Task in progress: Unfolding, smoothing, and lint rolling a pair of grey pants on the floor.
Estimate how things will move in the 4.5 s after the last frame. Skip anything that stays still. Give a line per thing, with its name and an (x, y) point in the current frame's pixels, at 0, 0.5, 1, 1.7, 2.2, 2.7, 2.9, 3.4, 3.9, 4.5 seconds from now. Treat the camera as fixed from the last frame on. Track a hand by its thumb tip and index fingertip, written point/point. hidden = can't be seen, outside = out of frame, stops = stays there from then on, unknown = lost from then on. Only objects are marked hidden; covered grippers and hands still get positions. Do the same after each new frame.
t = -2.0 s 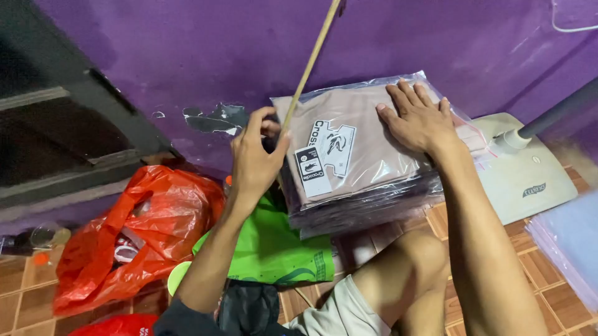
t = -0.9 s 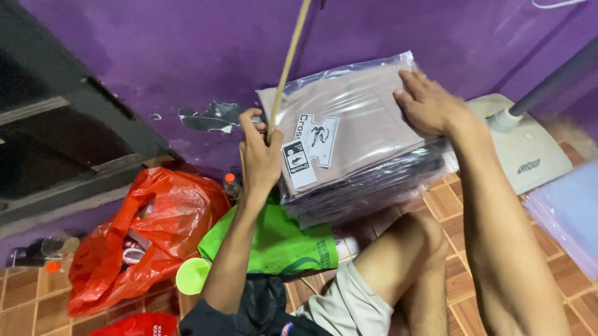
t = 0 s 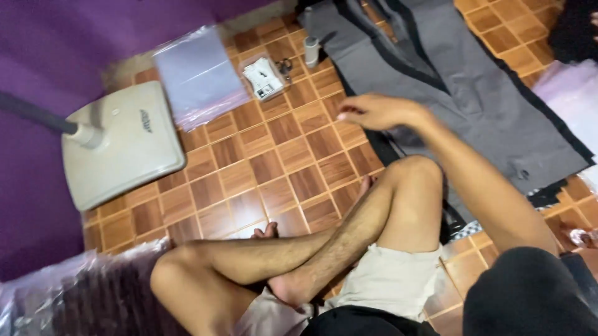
grey pants: (458, 98) (458, 98) (461, 118) (528, 205) (387, 189) (363, 176) (357, 175) (365, 168) (320, 129) (317, 153)
left hand: (137, 281)/(110, 262) (542, 180)/(520, 144) (488, 183)/(492, 173) (439, 158)/(450, 161) (292, 269)/(297, 273) (276, 264)/(276, 248) (265, 263)/(264, 256) (242, 192)/(241, 190) (212, 159)/(198, 144) (256, 159)/(251, 161)
right hand: (343, 119)/(341, 116) (516, 152)/(527, 135) (504, 153)/(505, 144) (504, 231)/(534, 261) (393, 118)/(393, 89) (386, 128)/(390, 128) (410, 108)/(402, 105) (492, 129)/(483, 130) (431, 106)/(432, 96) (276, 178)/(272, 178)

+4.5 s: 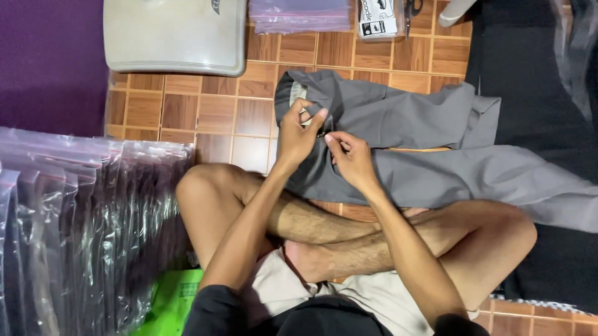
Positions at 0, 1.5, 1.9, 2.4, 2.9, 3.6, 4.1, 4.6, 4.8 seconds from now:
grey pants: (402, 145) (410, 139) (413, 139) (411, 143) (398, 141) (298, 109) (286, 111) (292, 101) (299, 102)
left hand: (323, 112)/(317, 110) (341, 143)/(337, 96) (348, 126)/(330, 134) (327, 113)/(317, 125) (293, 119)/(302, 103) (206, 82)/(155, 55) (331, 152)/(333, 133) (326, 155)/(319, 146) (324, 152)/(316, 144)
right hand: (330, 140)/(325, 138) (343, 141)/(340, 142) (342, 146)/(338, 144) (346, 142)/(341, 140) (422, 129)/(427, 115) (360, 178)/(363, 170) (409, 141)/(446, 143) (472, 98)/(469, 80) (492, 105)/(518, 86)

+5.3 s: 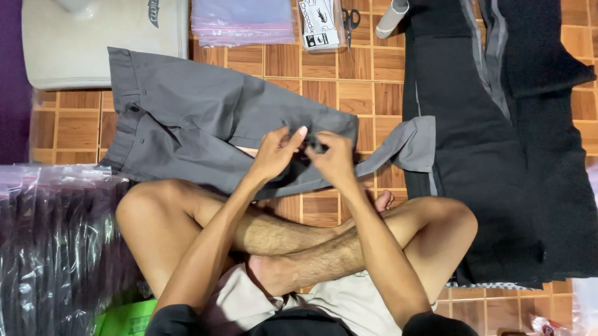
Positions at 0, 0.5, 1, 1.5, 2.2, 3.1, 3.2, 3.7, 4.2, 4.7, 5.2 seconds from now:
grey pants: (238, 126) (235, 125) (240, 124) (233, 124) (230, 128) (223, 128) (221, 128) (222, 130) (227, 119) (236, 122) (240, 130)
left hand: (305, 131)/(303, 140) (295, 143)/(304, 145) (300, 145)/(299, 131) (280, 140)/(285, 121) (293, 135)/(298, 130) (274, 118)/(285, 125) (269, 115)/(283, 122) (272, 117)/(288, 122) (276, 119)/(294, 118) (276, 126)/(281, 116) (326, 177)/(322, 173)
right hand: (306, 150)/(307, 146) (297, 152)/(307, 142) (308, 138)/(312, 141) (344, 138)/(345, 121) (333, 144)/(325, 132) (318, 144)/(323, 139) (315, 147)/(315, 142) (322, 128)/(316, 129) (327, 120)/(314, 120) (352, 119)/(345, 117) (396, 123)/(404, 118)

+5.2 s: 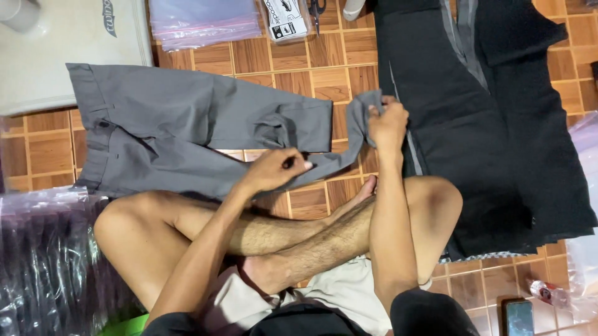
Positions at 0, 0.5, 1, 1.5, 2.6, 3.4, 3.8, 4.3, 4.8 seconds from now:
grey pants: (215, 131) (218, 132) (204, 130) (192, 134) (187, 138) (187, 135) (186, 135) (184, 138) (193, 137)
left hand: (306, 171)/(302, 167) (288, 157)/(284, 142) (289, 154)/(285, 140) (267, 131)/(270, 130) (286, 147)/(284, 134) (253, 122)/(257, 118) (243, 116)/(251, 122) (267, 154)/(266, 133) (291, 161)/(283, 111)
right hand: (373, 109)/(381, 103) (440, 60)/(445, 41) (288, 162)/(283, 135) (300, 139)/(298, 127) (312, 121)/(304, 123) (298, 131)/(297, 123) (318, 115)/(307, 115) (306, 118)/(297, 122) (309, 114)/(308, 119)

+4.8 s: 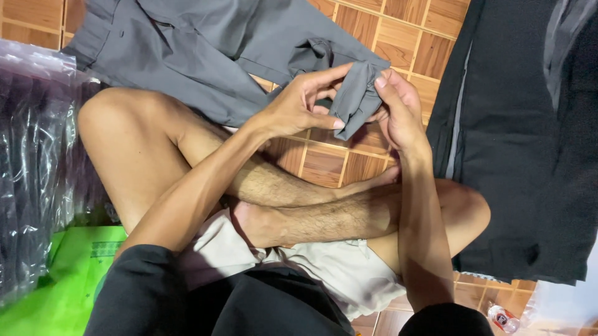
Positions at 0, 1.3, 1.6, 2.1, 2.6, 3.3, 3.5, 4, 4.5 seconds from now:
grey pants: (234, 56) (227, 56) (246, 61) (258, 49) (253, 58) (252, 53) (249, 55) (261, 55) (267, 55)
left hand: (344, 128)/(357, 64) (319, 114)/(327, 89) (326, 77)/(323, 58) (313, 78)/(309, 70) (341, 101)/(340, 41) (312, 86)/(320, 62) (322, 95)/(325, 69) (340, 131)/(364, 105) (298, 115)/(311, 88)
right hand: (381, 80)/(374, 85) (385, 98)/(394, 105) (446, 107)/(439, 87) (428, 88)/(423, 75) (385, 86)/(376, 76) (373, 92)/(384, 106) (358, 86)/(374, 82) (382, 97)/(391, 74) (388, 130)/(422, 65)

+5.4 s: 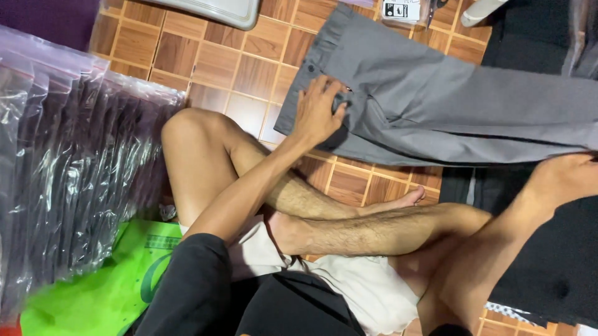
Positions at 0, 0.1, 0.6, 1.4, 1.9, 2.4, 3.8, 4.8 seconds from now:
grey pants: (420, 107) (419, 115) (425, 115) (422, 108) (420, 112) (412, 116) (388, 116) (393, 115)
left hand: (340, 106)/(342, 93) (320, 119)/(323, 93) (327, 115)/(318, 85) (299, 120)/(307, 76) (328, 77)/(326, 79) (295, 101)/(292, 81) (317, 97)/(317, 93) (334, 113)/(330, 114)
right hand: outside/(584, 156) (569, 161)/(570, 137) (374, 129)/(383, 107) (384, 177)/(388, 106) (330, 142)/(338, 128) (344, 167)/(344, 158) (336, 113)/(337, 114) (352, 106)/(347, 108)

